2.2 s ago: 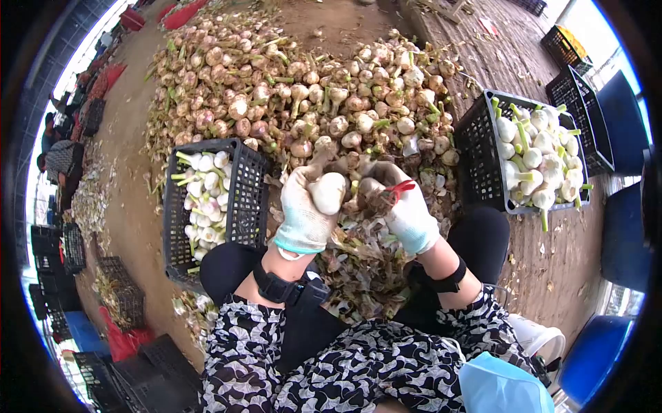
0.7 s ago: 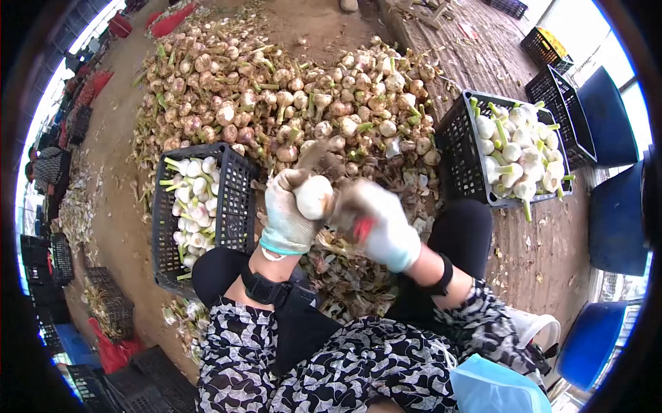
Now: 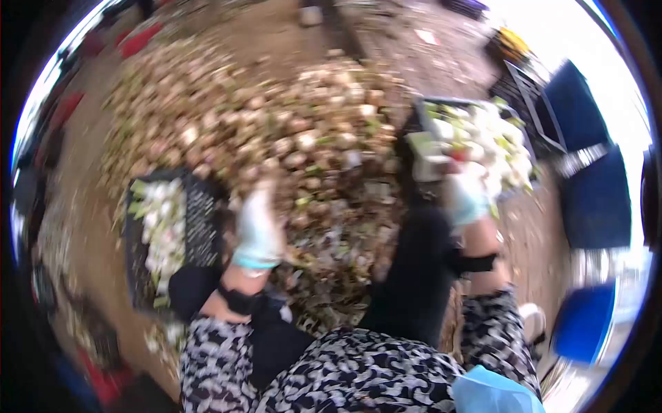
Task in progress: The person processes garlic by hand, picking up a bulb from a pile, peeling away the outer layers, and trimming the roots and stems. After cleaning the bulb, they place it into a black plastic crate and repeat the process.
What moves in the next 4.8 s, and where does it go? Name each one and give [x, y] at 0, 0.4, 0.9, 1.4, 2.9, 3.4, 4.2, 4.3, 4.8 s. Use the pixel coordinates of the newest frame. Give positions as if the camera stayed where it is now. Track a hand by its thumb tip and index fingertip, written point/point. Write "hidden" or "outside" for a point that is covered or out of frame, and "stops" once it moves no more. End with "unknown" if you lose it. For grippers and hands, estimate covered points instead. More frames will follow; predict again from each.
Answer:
small red-handled knife: [457, 156] [245, 195] [248, 210] [254, 232] [285, 201] [335, 174] [328, 183] [326, 178] [321, 193]
garlic bulb with short stem: [431, 163] [239, 206] hidden hidden hidden hidden hidden hidden hidden
garlic bulb with short stem: hidden hidden hidden [236, 191] [262, 191] [263, 201] [284, 205] [282, 204] [278, 195]
left hand: [268, 181]/[282, 178] [340, 306]/[335, 301] [287, 261]/[279, 255] [233, 184]/[244, 179] [240, 178]/[263, 178] [237, 197]/[266, 174] [293, 223]/[283, 178] [289, 225]/[282, 181] [274, 208]/[273, 174]
right hand: [446, 159]/[439, 161] [243, 212]/[238, 203] [265, 173]/[261, 162] [261, 201]/[230, 172] [287, 197]/[281, 177] [303, 189]/[292, 180] [295, 194]/[305, 189] [292, 191]/[300, 182] [299, 197]/[301, 187]

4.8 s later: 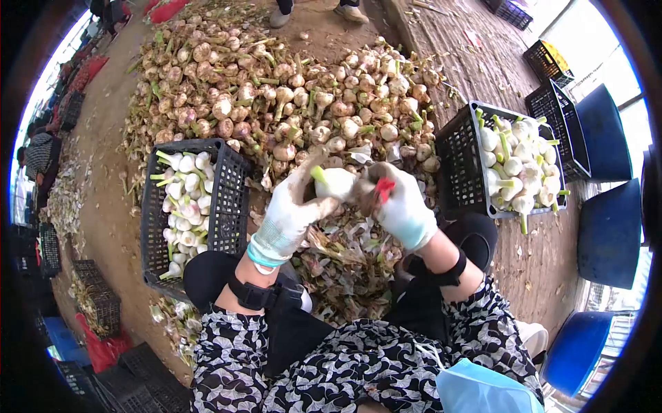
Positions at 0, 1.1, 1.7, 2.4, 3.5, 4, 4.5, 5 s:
small red-handled knife: [383, 189] [321, 186] [342, 122] [377, 164] [374, 152] [384, 167] [385, 156] [361, 225]
garlic bulb with short stem: [338, 186] [255, 199] hidden hidden hidden hidden hidden hidden
garlic bulb with pale green stem: hidden hidden hidden [305, 168] [318, 173] [306, 167] [309, 172] [315, 188]
left hand: [339, 200]/[334, 162] [235, 178]/[233, 164] [245, 171]/[240, 157] [326, 182]/[292, 135] [326, 195]/[318, 147] [292, 159]/[297, 141] [291, 160]/[308, 150] [313, 201]/[313, 156]
right hand: [359, 190]/[361, 180] [301, 215]/[286, 193] [341, 130]/[347, 119] [336, 164]/[335, 148] [354, 178]/[338, 160] [344, 181]/[335, 165] [345, 177]/[335, 169] [367, 224]/[361, 209]

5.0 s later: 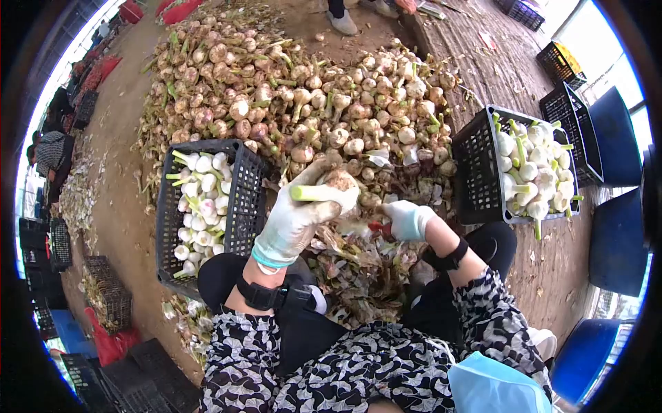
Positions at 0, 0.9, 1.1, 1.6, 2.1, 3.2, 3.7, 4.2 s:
small red-handled knife: [379, 228] [389, 178] [398, 190] [409, 175] [371, 189] [378, 178] [359, 274] [567, 142]
garlic bulb with pale green stem: [337, 192] [338, 194] [339, 189] [347, 195] [325, 191] [318, 196] [322, 186] [562, 143]
left hand: [336, 205]/[335, 160] [340, 208]/[333, 171] [341, 202]/[330, 165] [338, 200]/[346, 166] [309, 167]/[321, 158] [293, 182]/[292, 131] [314, 163]/[333, 138] [302, 147]/[314, 132]
right hand: [384, 227]/[379, 212] [361, 192]/[365, 190] [366, 189]/[371, 183] [366, 181]/[368, 177] [340, 192]/[349, 185] [355, 189]/[359, 185] [361, 271]/[354, 255] [559, 146]/[570, 134]

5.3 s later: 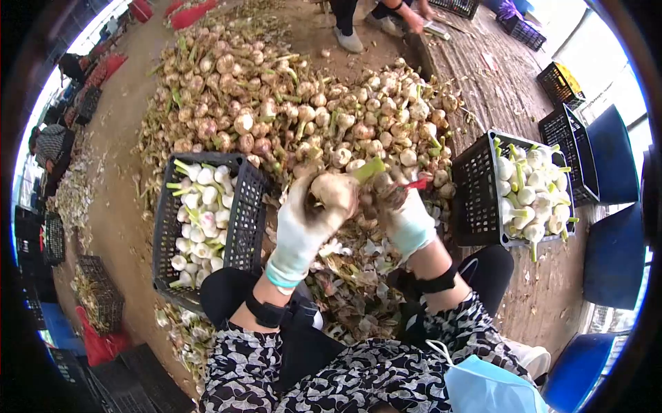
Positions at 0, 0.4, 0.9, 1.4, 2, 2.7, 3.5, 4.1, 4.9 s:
small red-handled knife: [414, 185] [400, 197] [367, 210] [400, 199] [396, 216] [420, 187] [404, 197] [374, 238] [429, 205]
large garlic bulb with thick stem: [334, 193] [344, 196] [341, 197] [346, 197] [340, 201] [345, 216] [357, 224] [348, 220] [363, 223]
left hand: [349, 211]/[320, 169] [351, 222]/[328, 170] [322, 184]/[342, 185] [366, 219]/[330, 168] [328, 197]/[351, 182] [369, 240]/[344, 186] [363, 250]/[350, 177] [362, 240]/[348, 185] [367, 242]/[359, 179]
right hand: [375, 177]/[367, 175] [369, 189]/[370, 175] [356, 210]/[355, 195] [368, 192]/[368, 180] [370, 216]/[367, 189] [400, 193]/[393, 183] [368, 206]/[375, 206] [381, 231]/[380, 221] [402, 221]/[385, 190]

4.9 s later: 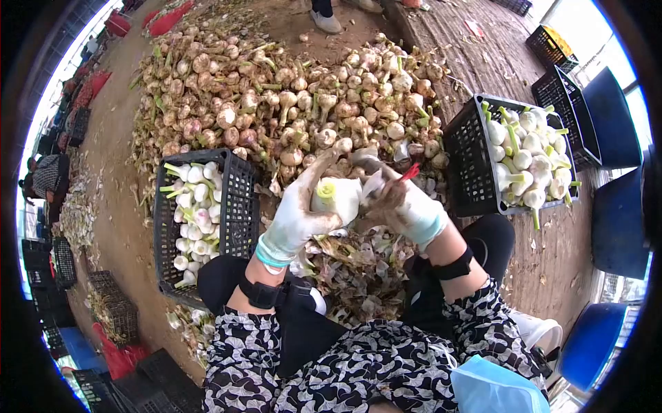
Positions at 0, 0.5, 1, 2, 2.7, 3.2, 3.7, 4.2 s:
small red-handled knife: [408, 174] [403, 177] [374, 190] [353, 220] [491, 96] [448, 120] [380, 159] [371, 171]
large garlic bulb with thick stem: [337, 200] [312, 199] [305, 202] [305, 203] hidden hidden hidden hidden
garlic bulb with long green stem: hidden hidden hidden hidden [353, 192] [354, 178] [354, 165] [301, 174]
left hand: [341, 220]/[332, 156] [302, 183]/[310, 176] [293, 174]/[312, 170] [290, 175]/[303, 156] [251, 160]/[261, 148] [264, 164]/[275, 153] [280, 176]/[294, 172] [322, 192]/[285, 148]
right hand: [379, 195]/[359, 164] [363, 191]/[346, 183] [350, 190]/[345, 165] [333, 227]/[337, 193] [484, 101]/[484, 94] [355, 207]/[352, 201] [366, 178]/[349, 152] [330, 179]/[329, 159]

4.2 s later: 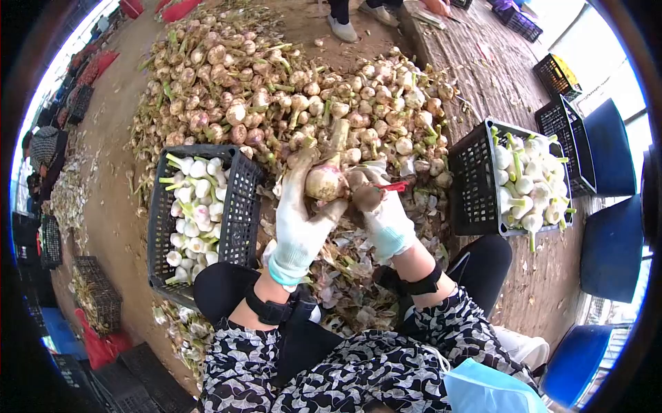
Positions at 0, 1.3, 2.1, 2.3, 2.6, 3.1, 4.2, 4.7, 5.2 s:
small red-handled knife: [393, 187] [381, 199] [388, 214] [401, 191] [399, 201] [408, 188] [369, 216] [354, 227] [552, 130]
garlic bulb with long green stem: [325, 183] [330, 189] [340, 201] [351, 210] [350, 205] [354, 209] [322, 214] [311, 208] [543, 141]
left hand: [346, 203]/[311, 154] [337, 184]/[330, 170] [355, 221]/[340, 173] [359, 227]/[353, 184] [362, 223]/[351, 184] [356, 218]/[350, 178] [310, 179]/[310, 165] [284, 169]/[313, 176] [301, 173]/[307, 162]
right hand: [352, 191]/[352, 170] [364, 196]/[356, 184] [392, 225]/[381, 218] [370, 197]/[369, 191] [371, 201]/[376, 193] [393, 193]/[392, 183] [353, 210]/[354, 204] [333, 222]/[338, 201] [541, 142]/[543, 134]

